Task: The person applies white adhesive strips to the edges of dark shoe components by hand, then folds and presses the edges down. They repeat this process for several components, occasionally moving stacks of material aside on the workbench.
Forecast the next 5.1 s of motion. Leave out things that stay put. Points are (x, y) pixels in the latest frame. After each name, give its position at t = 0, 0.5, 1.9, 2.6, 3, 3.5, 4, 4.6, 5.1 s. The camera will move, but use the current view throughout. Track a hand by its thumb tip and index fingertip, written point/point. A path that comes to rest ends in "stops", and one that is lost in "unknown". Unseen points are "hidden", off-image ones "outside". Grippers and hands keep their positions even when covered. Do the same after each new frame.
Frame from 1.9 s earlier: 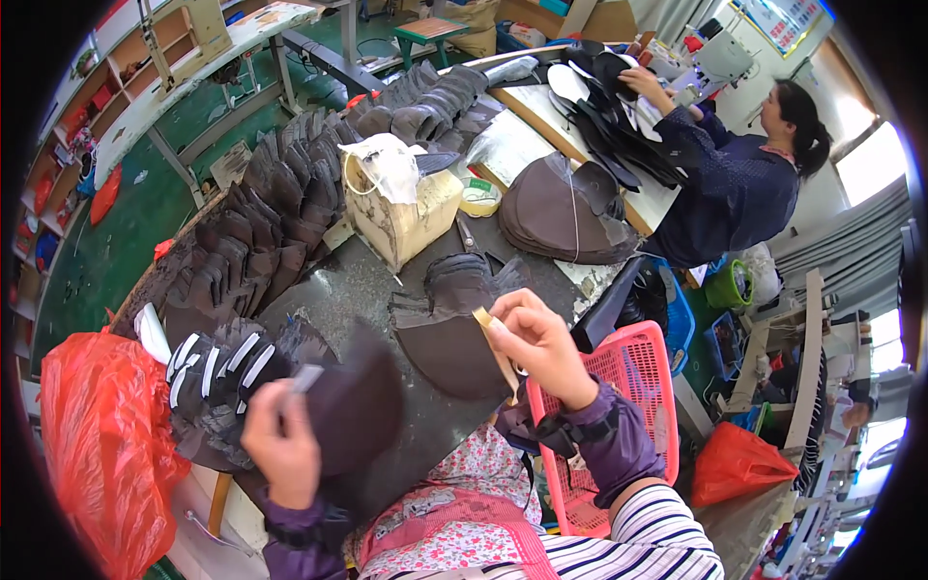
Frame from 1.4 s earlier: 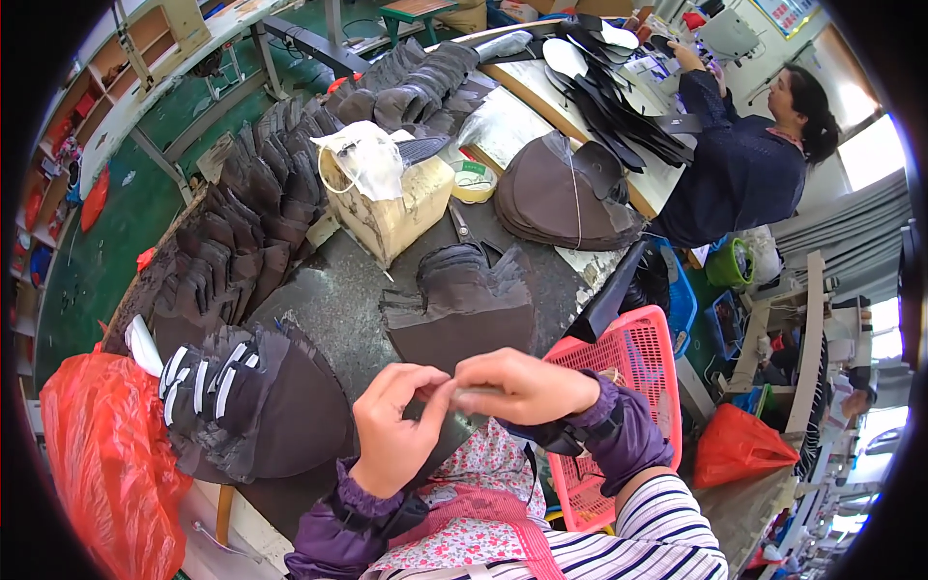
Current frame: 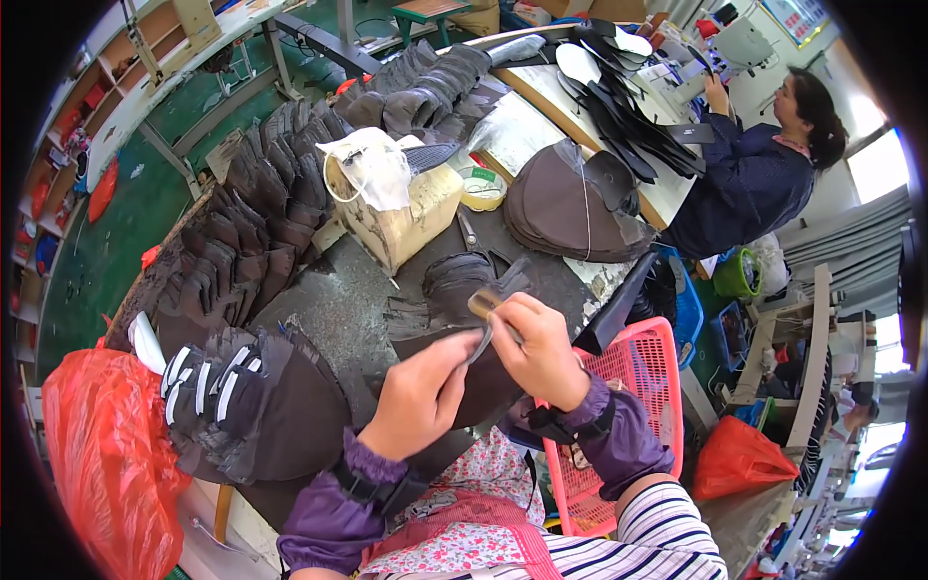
white adhesive strip with tan backing: (490, 309) (443, 370) (492, 308) (462, 353) (464, 274) (510, 270) (516, 309) (525, 364) (532, 343)
dark brown shoe upper piece: (471, 380) (298, 381) hidden hidden hidden hidden hidden hidden hidden
dark brown shoe upper piece: (452, 297) (452, 297) (479, 386) (304, 387) (304, 387) (304, 387) (304, 387) hidden hidden
dark brown shoe upper piece: hidden hidden (467, 300) (467, 300) (470, 331) (478, 335) (485, 374) (318, 389) (318, 389)
dark brown shoe upper piece: hidden hidden hidden hidden hidden hidden (463, 293) (463, 293) (495, 383)
left hand: (460, 365)/(470, 349) (434, 391)/(414, 347) (469, 377)/(475, 364) (438, 362)/(432, 341) (451, 286)/(439, 261) (466, 289)/(459, 278) (488, 353)/(494, 337) (440, 311)/(411, 277) (462, 352)/(450, 328)
right hand: (489, 321)/(495, 320) (449, 373)/(455, 381) (494, 331)/(496, 327) (466, 360)/(469, 359) (467, 273)/(471, 270) (502, 274)/(521, 261) (513, 319)/(519, 312) (533, 343)/(545, 372) (536, 347)/(532, 351)

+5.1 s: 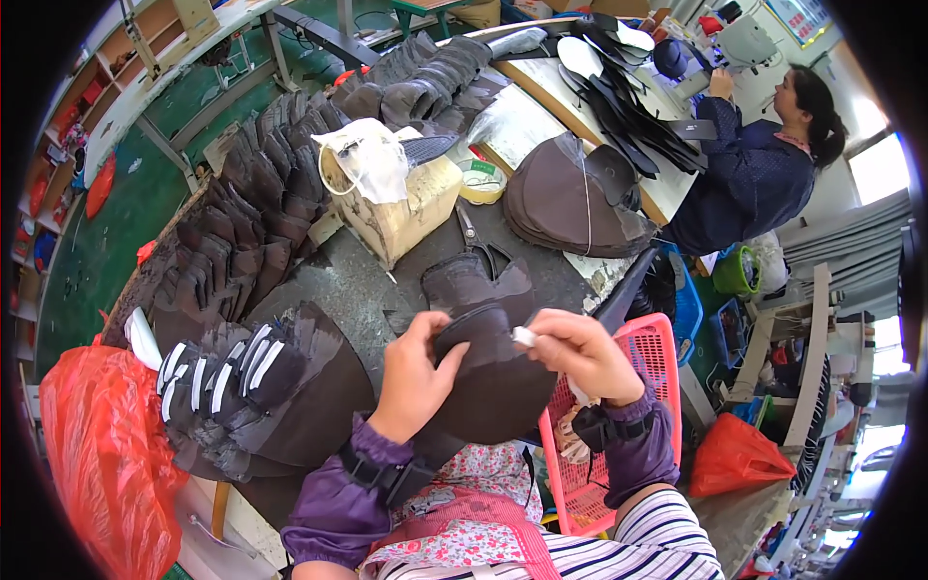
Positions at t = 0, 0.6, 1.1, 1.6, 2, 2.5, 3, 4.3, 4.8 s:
white adhesive strip with tan backing: (528, 339) (471, 352) (496, 335) (490, 330) (526, 388) (496, 353) (427, 385) hidden hidden
dark brown shoe upper piece: (490, 380) (465, 400) (472, 402) (461, 435) (310, 392) stops
dark brown shoe upper piece: (471, 284) (471, 284) (471, 284) (471, 284) (471, 284) (466, 378) (448, 433) (418, 456) (425, 454)
left hand: (456, 348)/(444, 323) (447, 355)/(439, 342) (451, 366)/(450, 353) (445, 444)/(450, 441) (418, 368)/(388, 329) (451, 350)/(434, 319) (428, 392)/(418, 372) (409, 428)/(405, 426) (397, 427)/(396, 418)
right hand: (533, 344)/(528, 347) (461, 357)/(463, 347) (486, 343)/(507, 330) (480, 361)/(486, 361) (508, 372)/(515, 379) (505, 356)/(502, 349) (434, 385)/(432, 377) (470, 416)/(471, 363) (449, 420)/(435, 395)

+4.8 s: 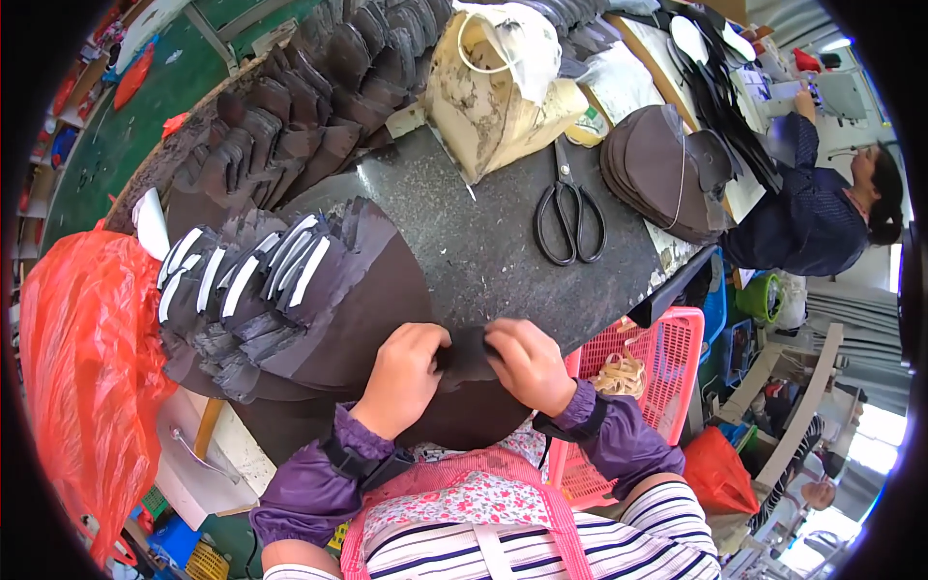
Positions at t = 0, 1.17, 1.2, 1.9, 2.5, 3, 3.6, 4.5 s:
dark brown shoe upper piece: (354, 295) (354, 295) (354, 295) (354, 295) (354, 295) (354, 295) (373, 293) (461, 414)
dark brown shoe upper piece: (355, 302) (377, 303) (378, 305) (467, 402) (458, 404) (447, 403) (547, 277) (547, 277)
dark brown shoe upper piece: (467, 391) (486, 365) (502, 349) (552, 278) (552, 278) (552, 278) hidden hidden
left hand: (439, 356)/(442, 345) (325, 291)/(303, 289) (327, 295)/(306, 297) (444, 375)/(460, 350) (431, 375)/(437, 353) (385, 356)/(371, 331) (327, 309)/(313, 298) (432, 380)/(431, 357)
right hand: (496, 358)/(493, 327) (509, 323)/(519, 308) (524, 301)/(535, 288) (474, 349)/(478, 303) (486, 390)/(477, 369) (466, 374)/(471, 354) (574, 220)/(594, 197) (483, 376)/(478, 347)

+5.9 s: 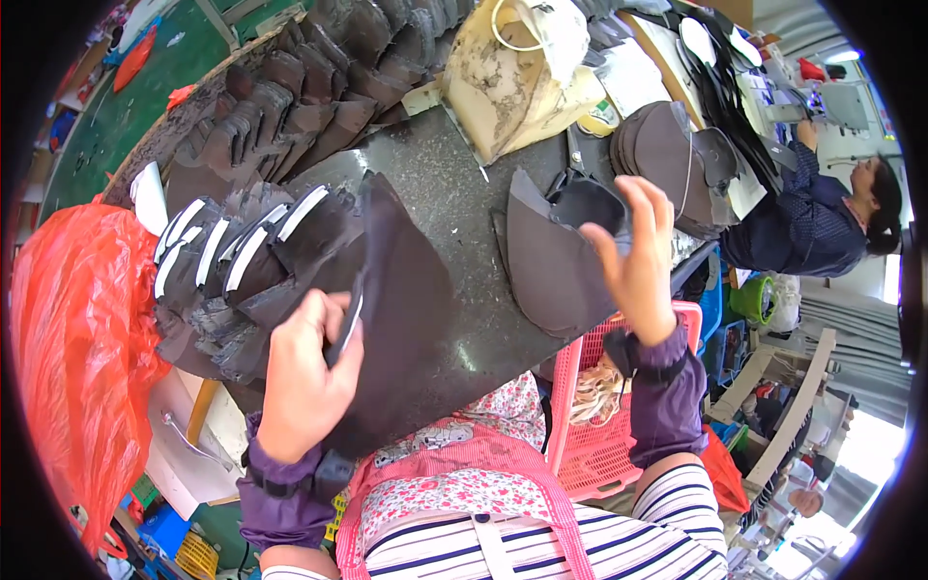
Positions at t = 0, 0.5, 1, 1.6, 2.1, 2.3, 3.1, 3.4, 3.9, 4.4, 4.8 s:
dark brown shoe upper piece: hidden hidden hidden hidden hidden (308, 286) (308, 286) (308, 286) (308, 286) (308, 286) (414, 400)
dark brown shoe upper piece: (322, 264) (322, 264) (322, 264) (322, 264) (344, 269) (389, 325) (453, 392) (459, 391) (456, 392) (515, 302) (567, 248)
dark brown shoe upper piece: (394, 304) (469, 397) (464, 396) (463, 396) (547, 278) (549, 247) (549, 247) (549, 247) (549, 247) (549, 247) hidden
left hand: (351, 335)/(327, 332) (440, 363)/(459, 333) (429, 370)/(433, 350) (421, 394)/(417, 374) (307, 254)/(279, 248) (364, 329)/(334, 338) (426, 364)/(427, 328) (432, 361)/(437, 344) (421, 388)/(415, 372) (260, 275)/(220, 249) (389, 426)/(379, 411)
right hand: (594, 221)/(621, 184) (471, 333)/(480, 290) (500, 381)/(494, 364) (476, 378)/(477, 355) (583, 246)/(591, 226) (556, 243)/(575, 211) (471, 352)/(474, 312) (486, 375)/(477, 358) (464, 372)/(469, 347) (556, 268)/(569, 251) (449, 404)/(455, 368)

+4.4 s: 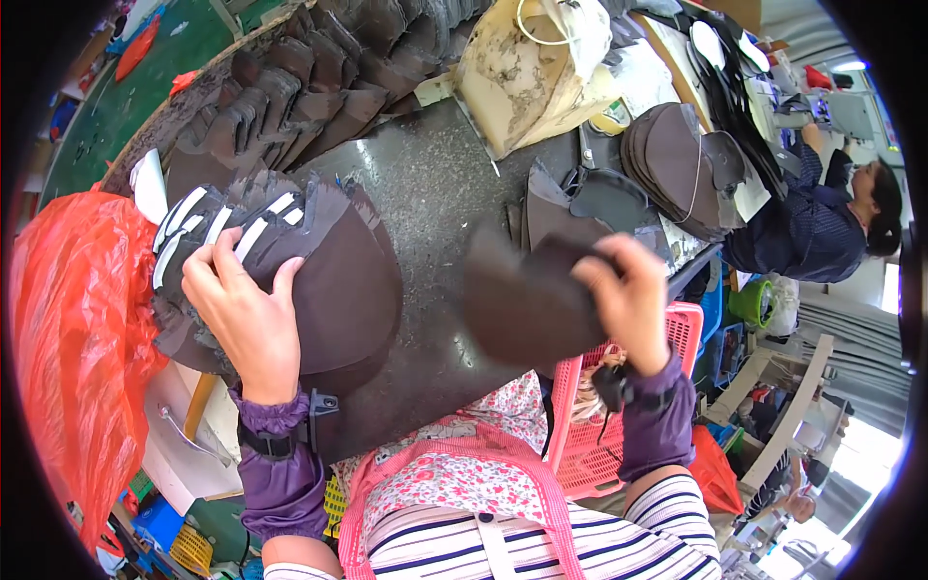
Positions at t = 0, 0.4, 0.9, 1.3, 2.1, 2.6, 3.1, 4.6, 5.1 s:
dark brown shoe upper piece: (328, 275) (432, 395) (474, 390) (472, 390) (481, 397) (465, 410) (574, 244) stops
dark brown shoe upper piece: (534, 302) (587, 251) (587, 251) (587, 251) (587, 251) (587, 251) hidden hidden hidden
dark brown shoe upper piece: hidden (338, 280) (338, 280) (338, 280) (338, 280) (338, 280) (398, 331) (467, 409) (479, 374)
dark brown shoe upper piece: hidden hidden hidden hidden hidden hidden (325, 283) (325, 283) (337, 309)
left hand: (276, 261)/(235, 231) (405, 422)/(397, 406) (455, 356)/(470, 333) (440, 362)/(448, 347) (464, 384)/(453, 372) (298, 263)/(270, 246) (362, 356)/(354, 348) (421, 387)/(426, 373) (292, 288)/(270, 286)
right hand: (576, 269)/(590, 254) (474, 400)/(490, 363) (490, 333)/(498, 296) (505, 369)/(499, 350) (500, 386)/(496, 368) (473, 386)/(480, 366) (540, 291)/(573, 239) (486, 390)/(484, 372) (520, 343)/(530, 324)

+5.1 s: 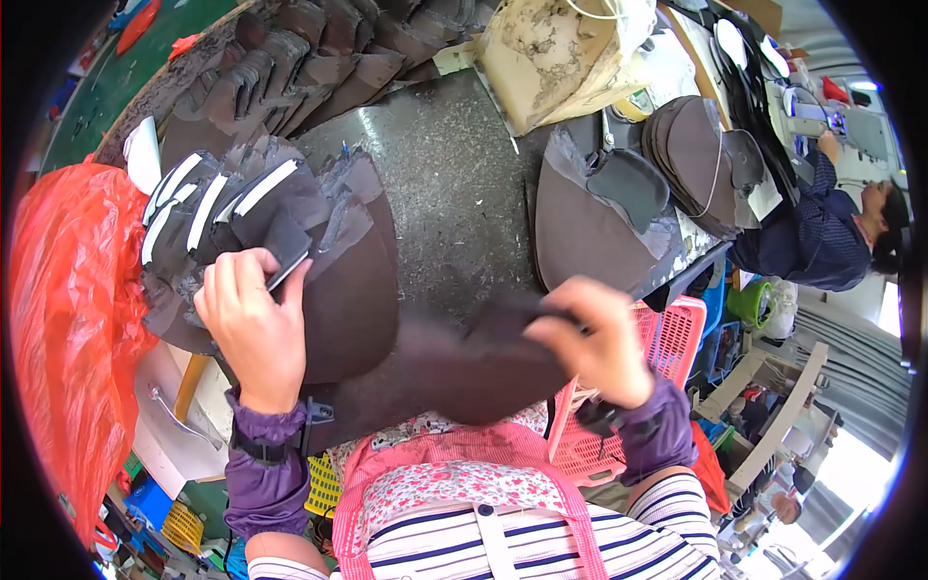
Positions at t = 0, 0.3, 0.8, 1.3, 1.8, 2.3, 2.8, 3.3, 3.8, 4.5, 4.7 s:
dark brown shoe upper piece: (486, 362) (594, 231) (594, 231) (594, 231) (594, 231) (594, 231) hidden hidden hidden hidden hidden
dark brown shoe upper piece: (334, 290) (449, 378) (475, 380) (472, 381) (470, 385) (470, 381) (597, 236) stops
dark brown shoe upper piece: hidden (324, 254) (324, 254) (324, 254) (324, 254) (324, 254) (402, 282) (485, 382) (474, 379) (482, 392) (464, 387)
left hand: (284, 266)/(261, 264) (407, 364)/(370, 365) (449, 344)/(470, 327) (451, 353)/(453, 337) (426, 385)/(423, 366) (291, 218)/(262, 183) (334, 297)/(313, 301) (454, 358)/(462, 328) (435, 348)/(441, 319) (451, 377)/(451, 358) (372, 342)/(360, 320)
right hand: (531, 331)/(543, 311) (626, 222)/(663, 189) (485, 324)/(491, 271) (503, 365)/(496, 345) (485, 371)/(496, 356) (500, 351)/(518, 330) (621, 198)/(633, 181) (488, 345)/(484, 296) (506, 348)/(499, 320) (501, 375)/(505, 360) (489, 360)/(499, 339)

